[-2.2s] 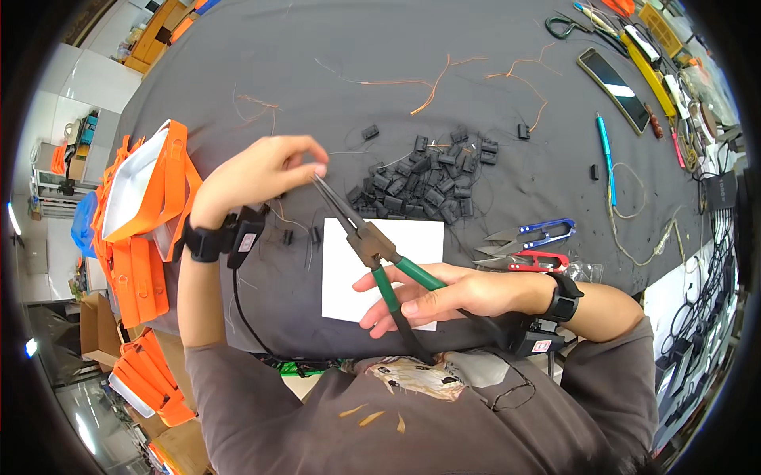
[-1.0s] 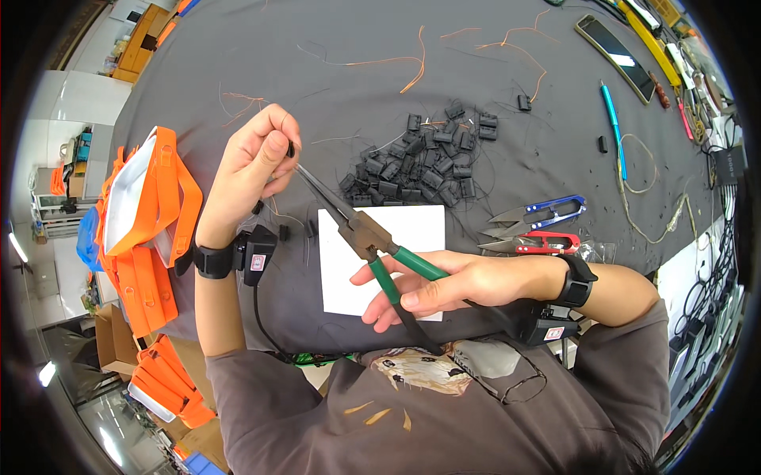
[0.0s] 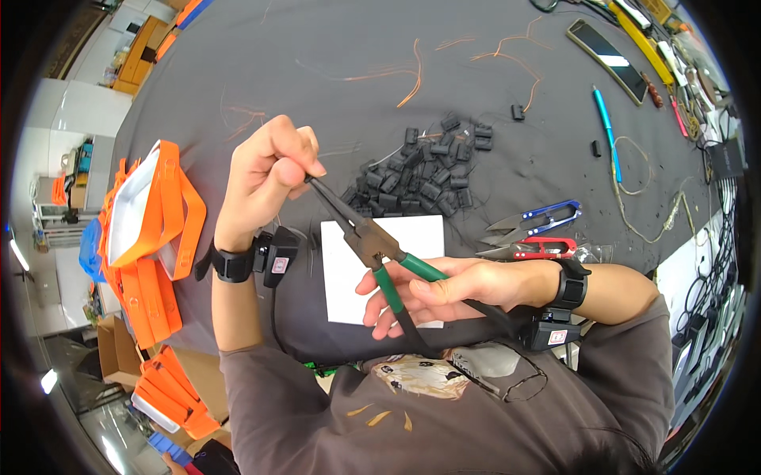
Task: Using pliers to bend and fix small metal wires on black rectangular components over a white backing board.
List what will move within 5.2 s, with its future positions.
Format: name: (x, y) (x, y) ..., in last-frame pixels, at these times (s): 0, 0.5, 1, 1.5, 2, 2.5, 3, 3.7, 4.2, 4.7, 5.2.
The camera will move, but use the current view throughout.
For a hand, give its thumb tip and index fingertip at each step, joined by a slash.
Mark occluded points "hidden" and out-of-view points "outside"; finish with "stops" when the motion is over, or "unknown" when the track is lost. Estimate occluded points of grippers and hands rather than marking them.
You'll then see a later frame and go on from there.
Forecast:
green-handled long-nose pliers: (373, 243) (386, 206) (292, 225) (226, 238) (260, 177) (299, 156) (326, 174) (331, 187) (347, 172) (341, 169) (337, 178)
small black rectangular component: (308, 176) (339, 124) (189, 162) (115, 201) (98, 141) (122, 125) (129, 149) (169, 142) (175, 117) (181, 120) (177, 127)
left hand: (298, 171)/(305, 167) (341, 103)/(337, 118) (175, 130)/(204, 162) (97, 192)/(160, 178) (109, 149)/(160, 117) (107, 161)/(172, 144) (112, 201)/(188, 169) (154, 193)/(222, 167) (149, 170)/(243, 134) (168, 149)/(240, 150) (178, 142)/(225, 166)
right hand: (410, 287)/(360, 293) (429, 260)/(355, 271) (317, 296)/(284, 274) (244, 305)/(237, 276) (292, 251)/(244, 230) (341, 243)/(266, 228) (324, 251)/(283, 223) (300, 251)/(285, 223) (313, 241)/(296, 215) (321, 241)/(284, 190) (313, 242)/(293, 222)

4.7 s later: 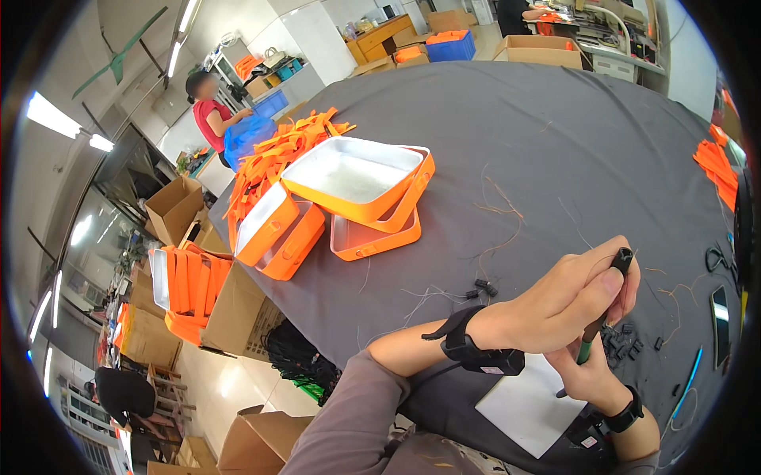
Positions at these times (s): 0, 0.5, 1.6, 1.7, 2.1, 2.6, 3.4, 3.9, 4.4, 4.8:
green-handled long-nose pliers: (593, 325) (589, 329) (529, 287) (531, 289) (535, 291) (535, 317) (551, 288) stops
small black rectangular component: (622, 259) (617, 259) (553, 204) (559, 210) (568, 212) (561, 178) (575, 185) (583, 209) (581, 223) (580, 228)
left hand: (619, 274)/(617, 298) (616, 270)/(609, 300) (561, 215)/(567, 254) (558, 213)/(566, 251) (566, 214)/(572, 249) (553, 175)/(575, 211) (561, 183)/(590, 212) (582, 214)/(582, 248) (582, 229)/(580, 254) (576, 235)/(581, 263)
right hand: (543, 354)/(547, 306) (541, 352)/(539, 331) (526, 364)/(513, 320) (522, 363)/(510, 319) (522, 372)/(506, 334) (524, 361)/(505, 339) (541, 348)/(515, 310) (547, 337)/(526, 313) (547, 340)/(531, 329) (548, 345)/(529, 330)

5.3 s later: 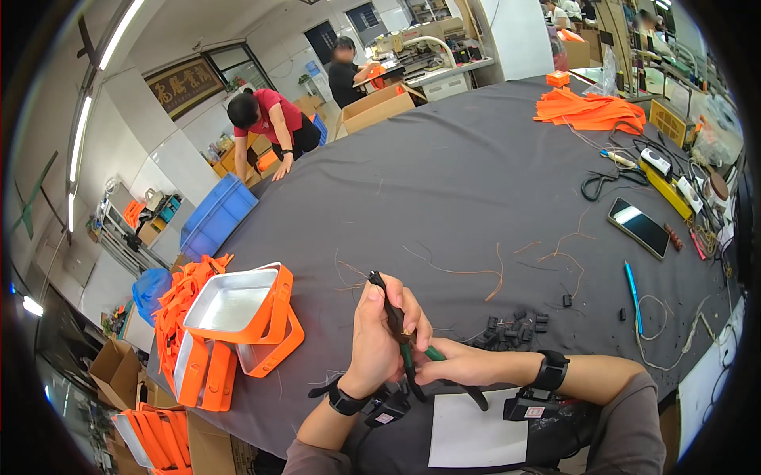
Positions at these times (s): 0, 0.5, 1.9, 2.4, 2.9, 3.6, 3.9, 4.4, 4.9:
green-handled long-nose pliers: (402, 331) (397, 348) (380, 394) (379, 393) (373, 386) (364, 411) (375, 408) stops
small black rectangular component: (376, 279) (372, 299) (312, 333) (312, 334) (329, 333) (317, 355) (331, 353) (336, 351) (344, 364)
left hand: (370, 284)/(393, 303) (369, 297)/(390, 321) (302, 340)/(291, 349) (305, 338)/(289, 343) (330, 336)/(307, 354) (326, 369)/(303, 371) (341, 363)/(315, 363) (349, 364)/(324, 369) (351, 362)/(320, 372)
right hand: (413, 372)/(402, 372) (415, 380)/(412, 386) (408, 438)/(371, 429) (408, 438)/(373, 428) (396, 441)/(359, 427) (401, 457)/(366, 455) (404, 456)/(390, 450) (409, 455)/(392, 448) (408, 455)/(385, 448)

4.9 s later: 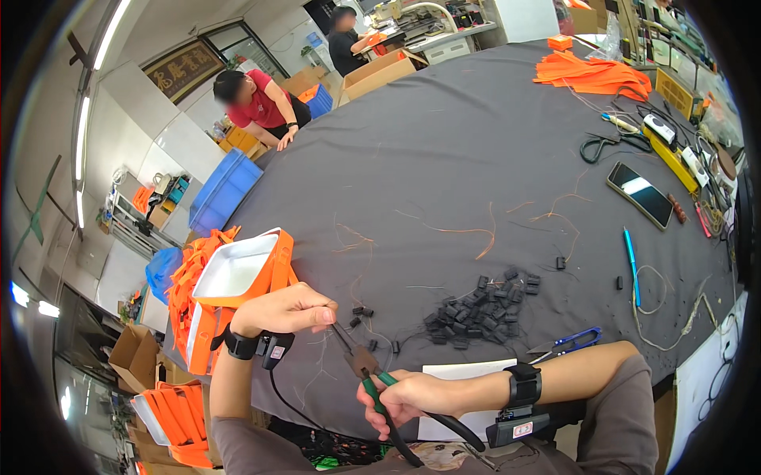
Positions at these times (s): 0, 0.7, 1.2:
green-handled long-nose pliers: (363, 362) (345, 369) (346, 364)
small black rectangular component: (331, 319) (307, 330) (311, 326)
left hand: (335, 317)/(310, 328) (308, 323)/(290, 340) (313, 318)/(300, 337)
right hand: (391, 413)/(370, 405) (365, 426)/(355, 420) (364, 421)/(352, 414)

